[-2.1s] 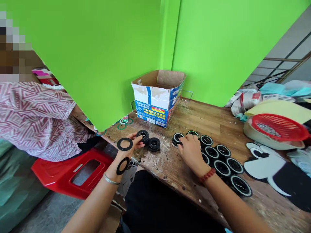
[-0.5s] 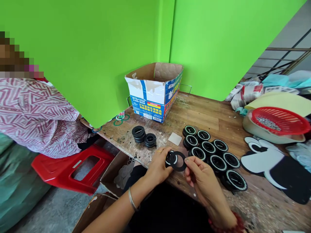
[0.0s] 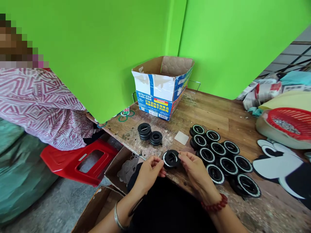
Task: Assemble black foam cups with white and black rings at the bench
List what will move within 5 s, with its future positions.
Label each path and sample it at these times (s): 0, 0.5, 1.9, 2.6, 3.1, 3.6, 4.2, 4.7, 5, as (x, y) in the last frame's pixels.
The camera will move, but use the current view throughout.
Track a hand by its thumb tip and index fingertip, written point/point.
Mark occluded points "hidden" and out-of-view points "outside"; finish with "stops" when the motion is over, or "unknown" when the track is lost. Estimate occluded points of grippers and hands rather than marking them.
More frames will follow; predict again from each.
black foam cup with white rim: (170, 159) (170, 159) (169, 159) (164, 154) (157, 136) stops
black foam cup with white rim: (215, 173) (215, 173) (215, 173) (215, 173) (213, 173) (179, 168) (179, 168) (180, 164) (178, 167)
flat black ring: (172, 158) (171, 157) (169, 157) (164, 152) (157, 135) stops
flat black ring: (140, 194) (138, 195) (139, 191) (134, 191) (142, 201) (146, 186) (150, 197) (195, 167) (190, 169)
left hand: (166, 160)/(162, 162) (166, 155)/(163, 159) (167, 156)/(165, 153) (164, 149)/(160, 148) (162, 149)/(155, 147) (166, 146)/(167, 148) (164, 144)/(161, 149) (180, 175)/(181, 152) (170, 167)/(173, 155)
right hand: (177, 154)/(178, 157) (175, 155)/(175, 156) (175, 154)/(178, 161) (178, 153)/(179, 157) (207, 173)/(209, 175) (179, 174)/(175, 172) (157, 216)/(152, 216) (204, 168)/(204, 178) (197, 169)/(200, 178)

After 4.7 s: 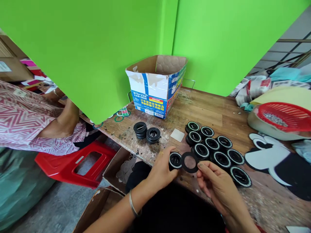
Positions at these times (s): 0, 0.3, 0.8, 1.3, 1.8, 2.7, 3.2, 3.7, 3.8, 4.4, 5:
black foam cup with white rim: (175, 160) (173, 163) (175, 163) (174, 163) (174, 164) (174, 163) (143, 145) stops
flat black ring: (190, 162) (186, 164) (176, 163) (174, 162) (174, 162) (174, 161) (143, 144) stops
oval sheet of ring stickers: (267, 157) (267, 157) (267, 157) (267, 157) (267, 157) (267, 157) (267, 157) (267, 157) (267, 157) (270, 158) (271, 146)
left hand: (176, 171)/(177, 149) (166, 163)/(169, 152) (171, 159)/(167, 163) (170, 159)/(167, 164) (172, 160)/(166, 163) (177, 158)/(169, 160) (142, 148)/(137, 145) unknown
right hand: (197, 163)/(198, 172) (192, 163)/(195, 172) (181, 160)/(180, 162) (180, 160)/(180, 163) (180, 160)/(181, 164) (173, 152)/(179, 160) (237, 165)/(233, 168) (246, 159)/(256, 163) (248, 160)/(253, 165) (270, 169)/(263, 175) (296, 164)/(288, 166)

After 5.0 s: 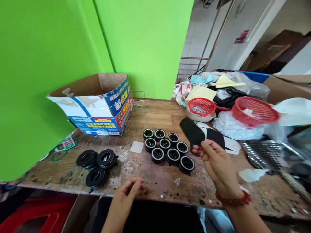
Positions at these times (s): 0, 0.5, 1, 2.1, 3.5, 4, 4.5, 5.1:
oval sheet of ring stickers: (193, 133) (131, 157) (134, 164) (135, 181) (134, 171) (135, 192) hidden hidden
flat black ring: hidden hidden hidden (117, 210) (109, 192) (107, 205) (101, 210) (92, 218)
flat black ring: hidden hidden hidden hidden hidden (141, 173) (133, 186) (131, 180)
left hand: (142, 180)/(143, 183) (140, 173)/(140, 161) (134, 168)/(136, 175) (142, 184)/(137, 187) (131, 168)/(134, 169) (137, 181)/(140, 171) unknown
right hand: (202, 142)/(203, 144) (148, 171)/(147, 162) (143, 174)/(138, 173) (143, 173)/(142, 180) (120, 225)/(103, 230) (141, 171)/(141, 177) (137, 181)/(139, 187) (143, 190)/(135, 188)

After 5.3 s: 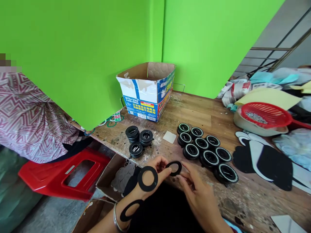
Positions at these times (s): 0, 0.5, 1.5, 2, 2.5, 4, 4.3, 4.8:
black foam cup with white rim: (192, 151) (192, 151) (176, 164) (175, 165) (175, 164) (148, 154) (133, 145) (133, 145)
black foam cup with white rim: (185, 138) (185, 138) (185, 138) (185, 138) (185, 138) (185, 138) (185, 138) (185, 157)
flat black ring: (148, 179) (166, 174) (149, 168) (147, 168) (148, 168) (119, 166) (107, 160) (143, 170)
flat black ring: (132, 210) (151, 201) (137, 194) (135, 194) (135, 194) (104, 201) (98, 191) (130, 202)
flat black ring: (173, 168) (201, 170) (178, 163) (176, 163) (176, 163) (148, 153) (132, 144) (133, 144)
left hand: (172, 168)/(169, 166) (183, 165)/(185, 152) (173, 158)/(171, 164) (171, 159)/(170, 164) (170, 159)/(170, 164) (148, 152)/(144, 149) (132, 143)/(123, 141) (163, 155)/(157, 152)
right hand: (181, 176)/(181, 163) (207, 172)/(208, 179) (184, 161)/(182, 166) (182, 162)/(180, 165) (181, 161)/(180, 165) (187, 152)/(186, 153) (185, 144)/(185, 139) (182, 168)/(182, 163)

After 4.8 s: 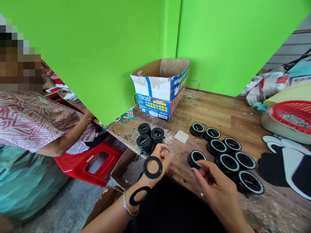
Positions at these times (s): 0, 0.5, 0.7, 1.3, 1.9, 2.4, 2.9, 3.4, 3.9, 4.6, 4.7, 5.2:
black foam cup with white rim: (198, 159) (198, 159) (198, 159) (199, 159) (197, 159) (191, 163) (192, 165) (192, 166) (192, 167) (192, 167) (193, 166) (165, 146)
flat black ring: (153, 167) (171, 176) (177, 172) (194, 161) (207, 162) (203, 165) (193, 164) (192, 165) (192, 165) (192, 166) (193, 165) (165, 145)
flat black ring: (140, 195) (150, 190) (154, 188) (155, 184) (160, 176) (152, 178) (150, 186) (150, 186) (151, 184) (154, 180) (159, 179) (124, 183)
left hand: (173, 154)/(167, 150) (186, 158)/(183, 150) (187, 151)/(183, 156) (203, 160)/(192, 161) (197, 149)/(194, 146) (189, 156)/(185, 159) (185, 160)/(185, 165) (185, 160)/(185, 165) (188, 161)/(184, 160) (194, 159)/(187, 160) (196, 158)/(187, 160) (170, 147)/(163, 141)
right hand: (194, 170)/(193, 164) (186, 182)/(184, 187) (203, 190)/(203, 199) (208, 165)/(206, 172) (216, 165)/(216, 173) (212, 168)/(211, 173) (201, 166)/(201, 170) (200, 165)/(201, 171) (200, 164)/(202, 172) (195, 157)/(199, 165) (192, 154)/(199, 163) (208, 174)/(206, 179)

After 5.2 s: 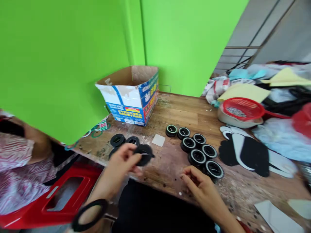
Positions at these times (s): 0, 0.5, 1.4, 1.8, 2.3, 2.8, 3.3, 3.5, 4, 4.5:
black foam cup with white rim: (143, 155) (135, 149) (119, 139) stops
black foam cup with white rim: (214, 170) (209, 173) (181, 168) (180, 169) (180, 169) (179, 167) (177, 169) (175, 170) stops
flat black ring: (143, 153) (135, 148) (119, 138) stops
flat black ring: (90, 215) (116, 207) (147, 199) (147, 191) (150, 195) (184, 179) (180, 171) (178, 172) (176, 170) (175, 170)
right hand: (182, 174)/(182, 179) (206, 180)/(205, 181) (245, 162)/(249, 170) (200, 174)/(199, 173) (162, 192)/(159, 200) (191, 180)/(195, 188) (187, 172)/(188, 177) (185, 172)/(187, 179) (182, 169)/(183, 174) (182, 169)/(184, 175)

